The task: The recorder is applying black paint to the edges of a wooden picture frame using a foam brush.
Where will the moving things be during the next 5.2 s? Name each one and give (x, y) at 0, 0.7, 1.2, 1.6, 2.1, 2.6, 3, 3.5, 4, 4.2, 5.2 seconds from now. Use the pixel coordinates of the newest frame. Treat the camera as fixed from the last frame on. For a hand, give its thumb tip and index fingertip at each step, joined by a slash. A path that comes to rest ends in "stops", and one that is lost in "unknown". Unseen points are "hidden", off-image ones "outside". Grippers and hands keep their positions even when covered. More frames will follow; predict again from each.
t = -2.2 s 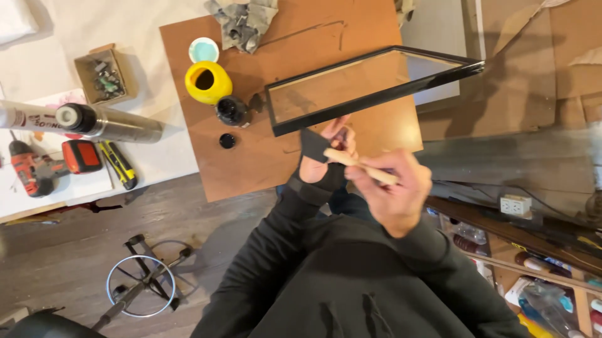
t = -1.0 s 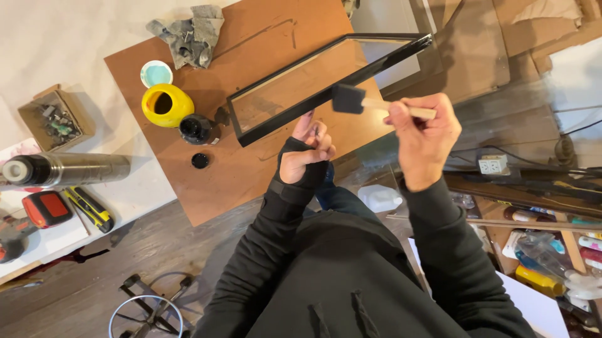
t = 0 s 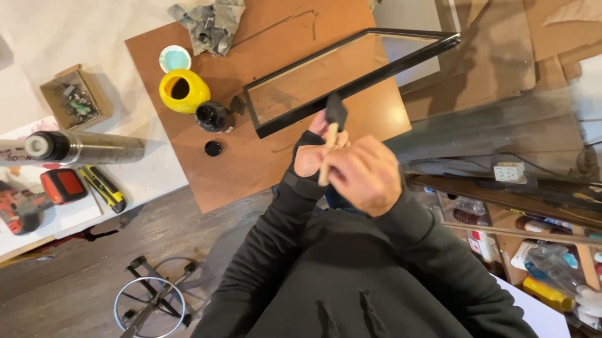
black picture frame with glass: (337, 79) (337, 76) (334, 79) (336, 78) (334, 79) (334, 81) (335, 80) (334, 81) (333, 81) (338, 78) (343, 68)
foam brush with wooden handle: (330, 138) (277, 158) (418, 95) (372, 121) (335, 123) (472, 85) (404, 105) (377, 115) (380, 113) (317, 141) (548, 44)
left hand: (334, 154)/(340, 106) (330, 131)/(329, 108) (334, 152)/(329, 100) (335, 150)/(327, 100) (330, 153)/(325, 111) (329, 151)/(325, 103) (329, 153)/(324, 103) (331, 152)/(327, 102) (329, 153)/(324, 107) (336, 152)/(331, 113) (338, 144)/(330, 102)
right hand: (320, 157)/(332, 156) (281, 180)/(296, 165) (439, 96)/(449, 99) (388, 125)/(399, 128) (353, 127)/(360, 121) (495, 86)/(496, 98) (428, 105)/(436, 108) (402, 112)/(412, 116) (409, 113)/(417, 123) (336, 142)/(345, 137) (590, 51)/(565, 64)

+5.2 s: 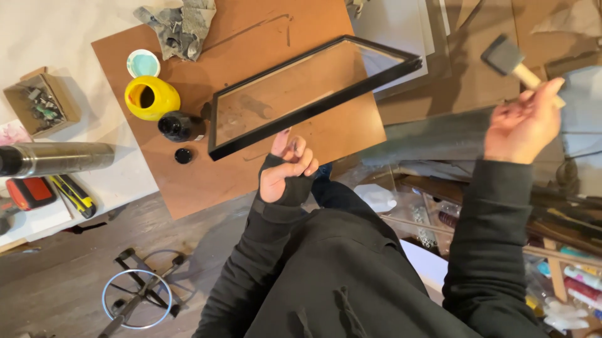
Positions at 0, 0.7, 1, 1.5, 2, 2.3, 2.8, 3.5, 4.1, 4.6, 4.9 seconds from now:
black picture frame with glass: (303, 92) (306, 115) (308, 118) (343, 105) (324, 98) (307, 105) (293, 103) (301, 85) stops
foam brush with wooden handle: (523, 73) (398, 72) (398, 76) (450, 87) (419, 194) (379, 222) (369, 208) (398, 171) (442, 152) (318, 169) (279, 169)
left hand: (297, 170)/(289, 126) (317, 212)/(301, 171) (318, 217)/(306, 180) (311, 206)/(313, 173) (236, 136)/(249, 112) (231, 132)/(241, 106) (287, 196)/(301, 155) (285, 169)/(296, 121) (296, 165)/(290, 116) (301, 161)/(296, 116) (298, 166)/(297, 115)
right hand: (564, 85)/(540, 96) (397, 51)/(390, 73) (400, 50)/(397, 72) (460, 66)/(452, 91) (433, 161)/(416, 171) (398, 192)/(381, 202) (392, 172)/(371, 181) (439, 152)/(418, 157) (499, 160)/(472, 163) (347, 175)/(358, 171) (296, 173)/(317, 166)

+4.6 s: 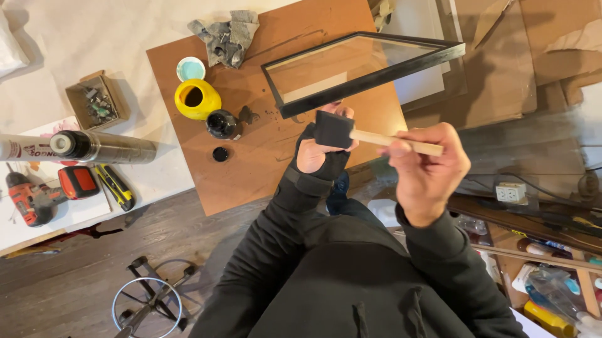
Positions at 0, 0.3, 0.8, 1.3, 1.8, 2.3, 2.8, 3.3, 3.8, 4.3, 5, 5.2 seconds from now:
foam brush with wooden handle: (372, 138) (337, 138) (362, 116) (389, 122) (479, 107) (317, 162) (520, 79) (421, 113) (486, 95) (498, 95) (518, 80) (505, 82)
left hand: (343, 144)/(339, 103) (340, 148)/(340, 103) (341, 145)/(344, 126) (339, 150)/(336, 103) (340, 152)/(340, 104) (341, 152)/(345, 107) (340, 155)/(342, 108) (342, 154)/(340, 104) (343, 157)/(344, 106) (345, 158)/(345, 112) (344, 158)/(342, 112) (345, 158)/(345, 119)
right hand: (400, 140)/(406, 140) (353, 140)/(370, 135) (383, 115)/(395, 120) (417, 121)/(429, 124) (478, 125)/(495, 126) (313, 180)/(331, 176) (533, 81)/(541, 94) (440, 114)/(454, 124) (535, 93)/(532, 108) (545, 91)/(542, 107) (565, 77)/(555, 99) (560, 75)/(555, 97)

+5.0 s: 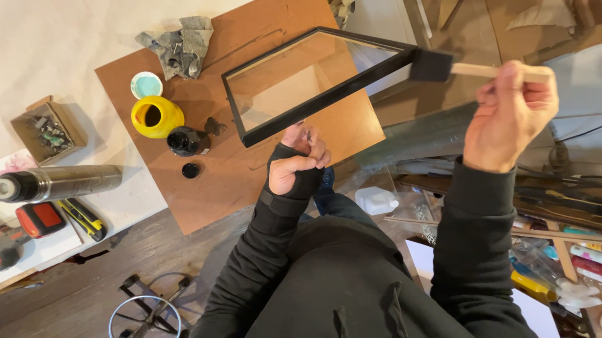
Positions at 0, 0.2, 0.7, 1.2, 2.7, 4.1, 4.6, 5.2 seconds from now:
black picture frame with glass: (307, 83) (308, 81) (303, 79) (306, 81) (298, 81) (296, 81) (293, 84) (293, 103)
foam brush with wooden handle: (472, 70) (461, 73) (483, 75) (321, 152) (316, 150) (270, 169) (342, 177) (298, 227)
left hand: (310, 166)/(302, 121) (311, 166)/(306, 127) (312, 165)/(303, 114) (320, 155)/(317, 105) (314, 150)/(309, 102) (324, 149)/(324, 131) (323, 151)/(318, 113) (351, 177)/(348, 125)
right hand: (516, 65)/(510, 86) (511, 62)/(509, 84) (503, 80)/(509, 93) (314, 167)/(327, 169) (304, 172)/(316, 186) (270, 195)/(267, 198) (360, 190)/(355, 193) (301, 244)/(316, 236)

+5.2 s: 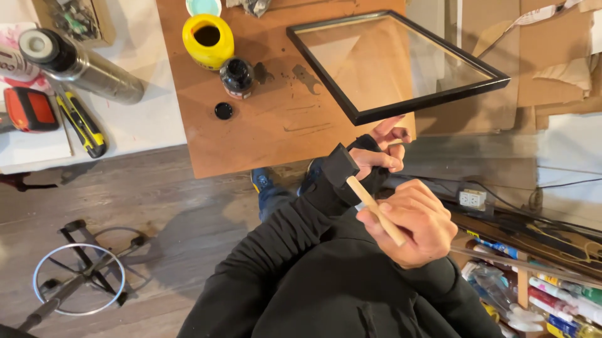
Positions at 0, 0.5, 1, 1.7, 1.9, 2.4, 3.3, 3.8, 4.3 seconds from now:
black picture frame with glass: (389, 64) (368, 108) (349, 125) (366, 108) stops
foam brush with wooden handle: (361, 192) (313, 287) (323, 319) (351, 278) (347, 280) (357, 277) (341, 247) (324, 204) (313, 173)
left hand: (393, 165)/(408, 112) (361, 206)/(364, 171) (334, 195)/(329, 167) (245, 252)/(239, 253) (249, 248)/(244, 248) (266, 238)/(261, 239) (268, 243)/(266, 247) (261, 240)/(260, 245) (236, 177)/(222, 160)
right hand: (356, 211)/(384, 205) (312, 310)/(334, 296) outside/(338, 333) (347, 299)/(365, 289) (349, 301)/(365, 293) (365, 304)/(388, 300) (339, 271)/(356, 261) (334, 215)/(340, 208) (327, 188)/(333, 185)

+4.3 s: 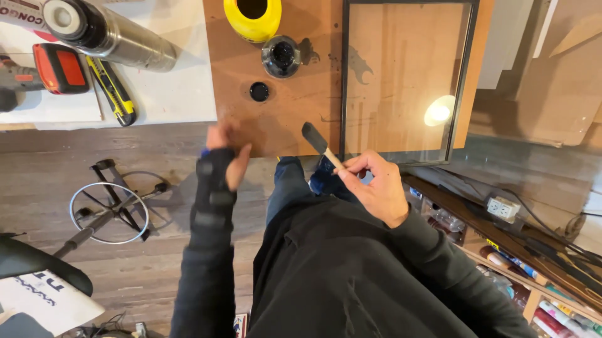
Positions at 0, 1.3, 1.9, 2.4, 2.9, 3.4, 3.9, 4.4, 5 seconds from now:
foam brush with wooden handle: (330, 156) hidden outside outside stops
small black bottle cap: (259, 91) (259, 91) (252, 87) (256, 103) (277, 129) (294, 108) (286, 41) (252, 42) (253, 46)
left hand: (248, 147)/(235, 128) (269, 108)/(246, 71) (265, 110)/(257, 75) (266, 120)/(263, 93) (284, 137)/(289, 117) (283, 138)/(285, 93) (259, 152)/(254, 149) (265, 156)/(258, 153) (259, 147)/(252, 143)

